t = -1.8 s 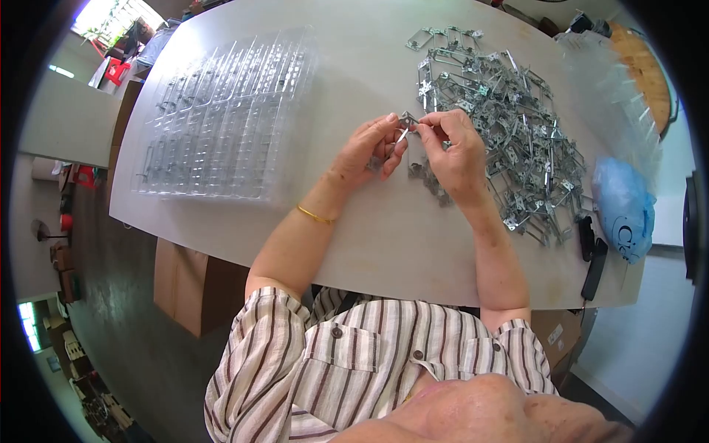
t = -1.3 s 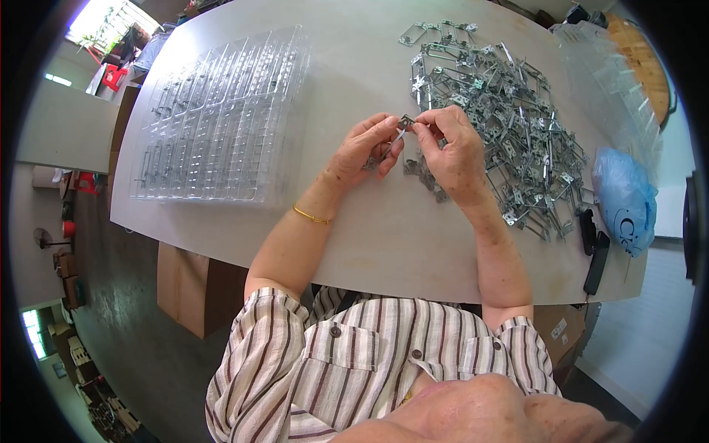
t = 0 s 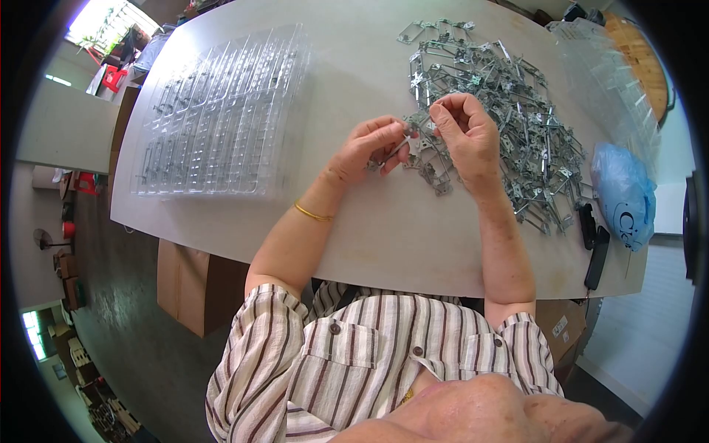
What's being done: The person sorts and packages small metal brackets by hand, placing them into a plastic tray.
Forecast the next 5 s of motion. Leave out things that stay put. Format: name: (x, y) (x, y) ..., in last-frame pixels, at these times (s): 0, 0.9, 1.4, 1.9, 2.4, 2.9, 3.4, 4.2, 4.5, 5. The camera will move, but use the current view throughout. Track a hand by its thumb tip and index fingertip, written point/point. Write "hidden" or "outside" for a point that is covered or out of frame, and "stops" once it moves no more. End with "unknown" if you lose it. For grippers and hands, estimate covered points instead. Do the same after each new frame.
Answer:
small metal bracket: (391, 147) (389, 136) (395, 150) (413, 159) (389, 138) (395, 149) (394, 117) (390, 146) (394, 153) (402, 132)
thin metal pin: (427, 117) (405, 109) (407, 112) (408, 115) (410, 119) (398, 124) (422, 120) (421, 119) (428, 108) (423, 110)
left hand: (398, 125)/(415, 135) (387, 117)/(410, 118) (406, 138)/(422, 137) (419, 165)/(427, 160) (385, 112)/(411, 120) (401, 135)/(415, 124) (378, 113)/(387, 94) (385, 117)/(400, 129) (394, 121)/(398, 142) (396, 124)/(403, 128)
right hand: (435, 108)/(436, 107) (414, 118)/(424, 133) (422, 120)/(423, 123) (421, 120)/(425, 128) (421, 119)/(430, 122) (413, 126)/(424, 136) (434, 116)/(440, 123) (435, 121)/(447, 122) (436, 113)/(448, 116) (435, 117)/(451, 123)

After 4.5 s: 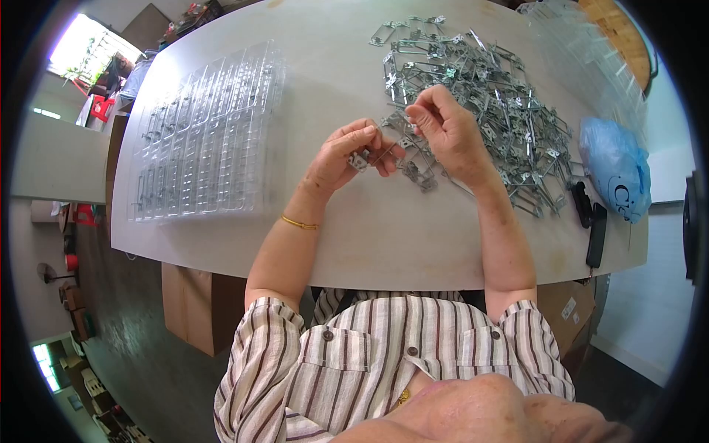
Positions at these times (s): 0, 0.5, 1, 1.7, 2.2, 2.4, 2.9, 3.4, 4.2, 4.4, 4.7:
small metal bracket: (372, 156) (378, 134) (381, 141) (392, 154) (370, 131) (372, 132) (380, 135) (385, 140) (395, 159) (376, 137) (372, 133)
thin metal pin: (400, 107) (395, 110) (391, 113) (397, 111) (401, 110) (397, 111) (398, 113) (398, 119) (394, 119) stops
left hand: (369, 125)/(375, 144) (371, 127)/(378, 130) (383, 140)/(381, 138) (399, 161)/(394, 150) (362, 125)/(370, 122) (364, 126)/(371, 123) (377, 136)/(376, 133) (378, 144)/(375, 139) (389, 164)/(387, 158) (372, 137)/(373, 136) (366, 127)/(368, 127)
right hand: (408, 111)/(421, 112) (408, 115)/(425, 119) (405, 117)/(405, 118) (409, 114)/(415, 119) (412, 114)/(414, 113) (410, 118)/(412, 116) (409, 114)/(406, 115) (410, 115)/(398, 124) (413, 111)/(416, 123) (415, 109)/(416, 115) (406, 125)/(406, 130)

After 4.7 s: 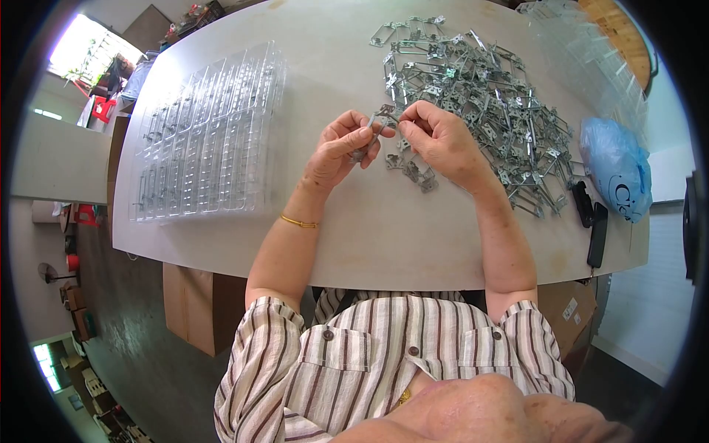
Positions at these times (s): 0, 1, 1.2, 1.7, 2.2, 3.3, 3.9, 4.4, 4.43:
small metal bracket: (372, 133) (380, 136) (380, 139) (393, 126) (395, 124) (157, 193) hidden hidden hidden
thin metal pin: (391, 120) (402, 105) (400, 106) (423, 90) (420, 93) (330, 201) stops
left hand: (366, 127)/(368, 127) (377, 135)/(376, 135) (374, 134)/(377, 138) (366, 123)/(381, 129) (373, 128)/(379, 128) (165, 182)/(166, 189) (180, 177)/(177, 187) stops
right hand: (406, 125)/(405, 130) (411, 108)/(408, 112) (406, 111)/(399, 112) (429, 95)/(422, 100) (436, 88)/(428, 91) (340, 207)/(342, 203) stops

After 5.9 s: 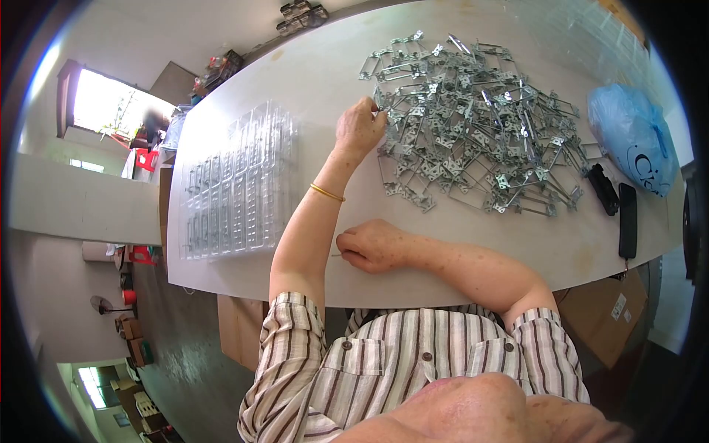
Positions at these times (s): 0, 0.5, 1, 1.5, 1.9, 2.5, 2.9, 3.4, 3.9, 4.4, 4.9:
small metal bracket: (380, 101) (372, 102) (362, 116) (392, 175) (395, 180) (401, 180) (395, 172) (372, 169) (380, 169) (382, 172) (395, 179)
thin metal pin: (337, 255) (339, 253) (344, 243) hidden hidden hidden hidden (388, 155) (390, 164) stops
left hand: (383, 115)/(373, 111) (366, 111)/(363, 112) (346, 133)/(351, 134) (377, 164)/(381, 166) (384, 172)/(388, 174) (408, 191)/(398, 163) (402, 184)/(395, 160) (362, 160)/(389, 166) (371, 166)/(390, 172) (376, 170)/(387, 178) (393, 185)/(394, 189)
right hand: (348, 256)/(350, 252) (350, 254)/(352, 250) (357, 245)/(357, 243) (425, 140)/(428, 140) (427, 152)/(430, 151) (417, 158)/(422, 156) (404, 157)/(410, 156) (397, 160)/(398, 159) (398, 167)/(400, 168) (397, 169)/(399, 163) (398, 169)/(400, 177)

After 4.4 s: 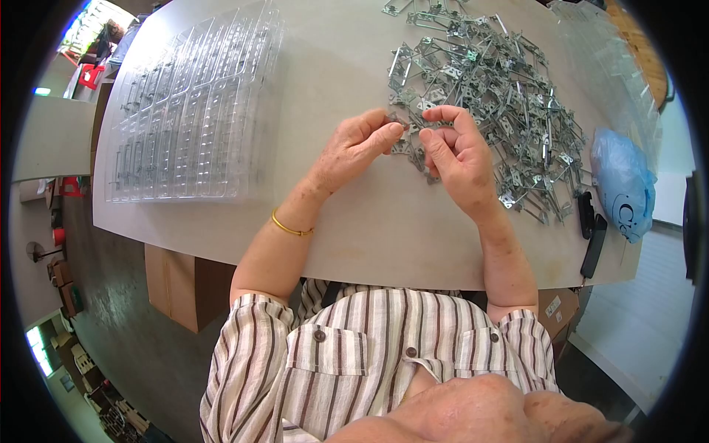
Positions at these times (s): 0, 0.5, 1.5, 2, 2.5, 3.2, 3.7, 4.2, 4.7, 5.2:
small metal bracket: (400, 128) (411, 141) (399, 129) (407, 139) (418, 157) (385, 146) (391, 153) (391, 153) (383, 116) (396, 132)
thin metal pin: (420, 125) (419, 127) (418, 130) (419, 130) (447, 144) (424, 134) (417, 138) (418, 134) (415, 123) (447, 114)
left hand: (397, 123)/(401, 137) (411, 149)/(403, 152) (387, 119)/(407, 132) (403, 138)/(401, 151) (413, 158)/(420, 172) (390, 121)/(416, 141) (401, 140)/(413, 147) (398, 135)/(416, 142) (361, 106)/(387, 87) (388, 142)/(408, 106)
right hand: (426, 133)/(425, 124) (428, 132)/(421, 141) (427, 138)/(423, 135) (430, 134)/(415, 134) (450, 119)/(448, 130) (433, 143)/(440, 133) (424, 142)/(434, 142) (426, 140)/(434, 143) (436, 126)/(428, 129) (463, 118)/(456, 120)

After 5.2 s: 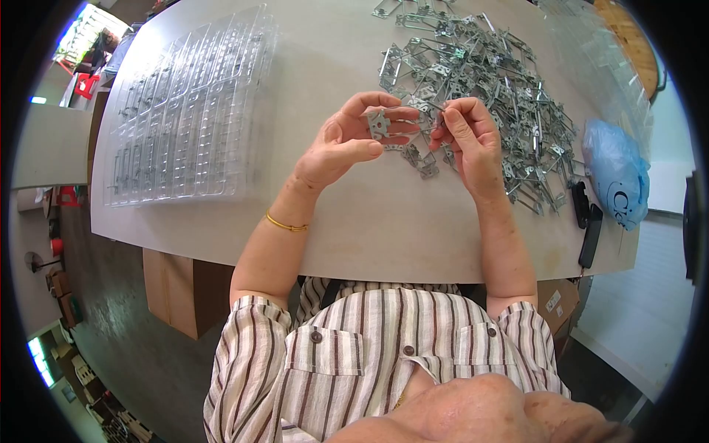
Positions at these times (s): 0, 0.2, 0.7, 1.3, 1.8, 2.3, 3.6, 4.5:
small metal bracket: (388, 125) (398, 137) (389, 136) (389, 141) (402, 145) (404, 156) (394, 128) (406, 168)
thin metal pin: (436, 107) (429, 118) (435, 114) (423, 118) (418, 120) (428, 127) (416, 121) (432, 138)
left hand: (380, 134)/(399, 101) (373, 118)/(396, 124) (383, 123)/(392, 139) (393, 135)/(401, 146) (400, 148)/(397, 147) (406, 166)/(404, 156) (384, 132)/(383, 131) (398, 172)/(393, 171)
right hand: (452, 111)/(446, 113) (437, 127)/(438, 126) (439, 121)/(446, 120) (432, 125)/(441, 126) (427, 123)/(421, 119) (439, 120)/(433, 126) (424, 131)/(423, 121) (434, 120)/(430, 133)

